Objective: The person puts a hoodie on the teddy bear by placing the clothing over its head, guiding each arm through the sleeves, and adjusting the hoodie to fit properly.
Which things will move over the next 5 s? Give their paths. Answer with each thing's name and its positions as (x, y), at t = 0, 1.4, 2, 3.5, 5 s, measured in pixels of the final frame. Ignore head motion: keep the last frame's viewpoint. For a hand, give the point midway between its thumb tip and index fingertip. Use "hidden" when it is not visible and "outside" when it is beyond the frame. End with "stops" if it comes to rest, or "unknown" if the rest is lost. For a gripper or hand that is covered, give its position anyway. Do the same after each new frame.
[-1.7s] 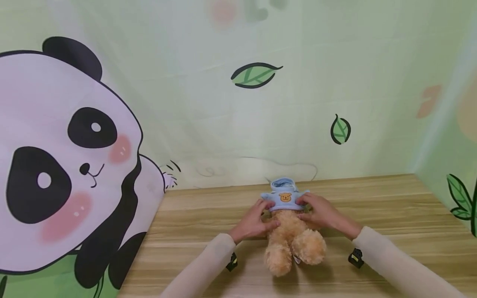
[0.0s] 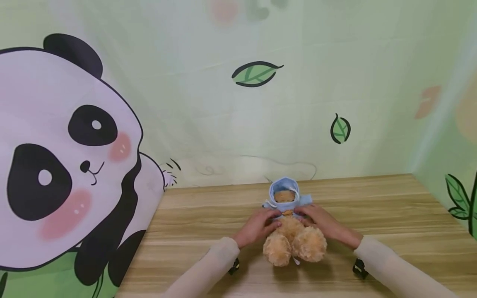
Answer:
tan teddy bear: (291, 228) (292, 227) (290, 228) (284, 229) (286, 219)
light blue toy hoodie: (287, 205) (288, 205) (286, 205) (284, 197) (295, 189)
left hand: (276, 215) (275, 215) (272, 209) (267, 210) (272, 203)
right hand: (290, 210) (290, 211) (288, 209) (282, 210) (289, 197)

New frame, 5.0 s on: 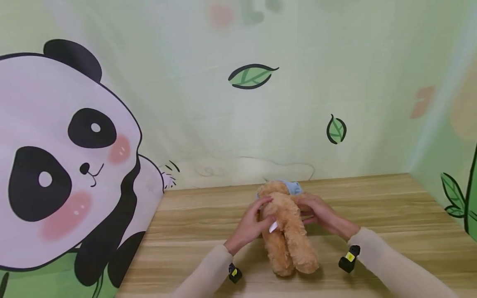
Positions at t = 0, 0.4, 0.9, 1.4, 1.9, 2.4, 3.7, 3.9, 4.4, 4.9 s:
tan teddy bear: (284, 219) (287, 220) (285, 220) (285, 220) (288, 225) stops
light blue toy hoodie: (292, 189) (293, 188) (294, 191) (295, 194) (284, 187) stops
left hand: (269, 203) (271, 202) (264, 184) (268, 187) (271, 190) (270, 194) (266, 191) (267, 191) (268, 192) (271, 188)
right hand: (287, 197) (287, 197) (280, 188) (282, 184) (283, 190) (283, 191) (283, 189) (283, 188) stops

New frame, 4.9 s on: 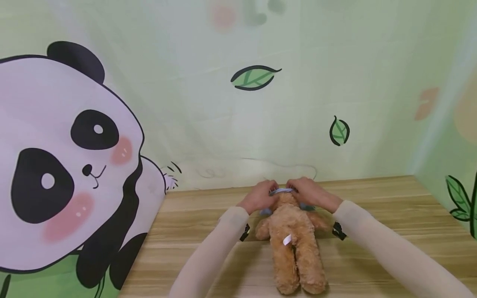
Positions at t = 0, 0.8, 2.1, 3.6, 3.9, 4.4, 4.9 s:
tan teddy bear: (291, 230) (292, 230) (294, 233) (293, 236) (295, 236) (297, 238) (299, 238)
light blue toy hoodie: (284, 191) (286, 192) (287, 193) (287, 198) (290, 201) (290, 204) (290, 207)
left hand: (273, 190) (274, 190) (274, 191) (277, 211) (280, 215) (281, 221) (283, 221)
right hand: (282, 188) (283, 188) (284, 190) (287, 210) (292, 215) (293, 220) (296, 219)

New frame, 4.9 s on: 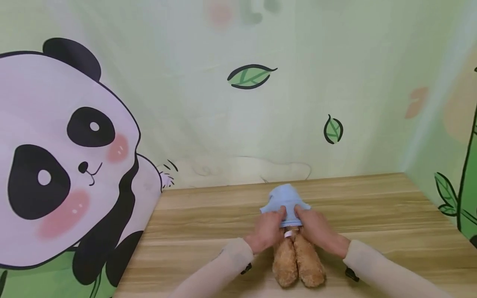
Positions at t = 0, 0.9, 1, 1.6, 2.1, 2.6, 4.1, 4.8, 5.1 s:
left hand: (278, 218) (277, 214) (278, 215) (277, 216) (275, 216) (276, 216) (276, 222) (272, 211) (271, 194)
right hand: (291, 216) (288, 214) (289, 214) (291, 214) (285, 214) (287, 213) (287, 219) (289, 207) (286, 192)

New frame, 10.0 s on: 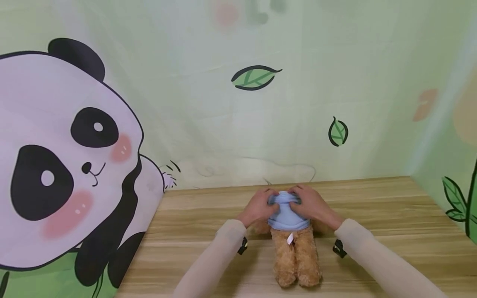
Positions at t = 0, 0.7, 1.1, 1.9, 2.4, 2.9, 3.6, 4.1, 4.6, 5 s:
left hand: (273, 195) (274, 196) (272, 198) (273, 200) (273, 202) (276, 220) (268, 209) (259, 211) (269, 214) (267, 208)
right hand: (283, 194) (281, 195) (281, 197) (283, 198) (285, 202) (291, 220) (289, 216) (280, 211) (278, 211) (279, 205)

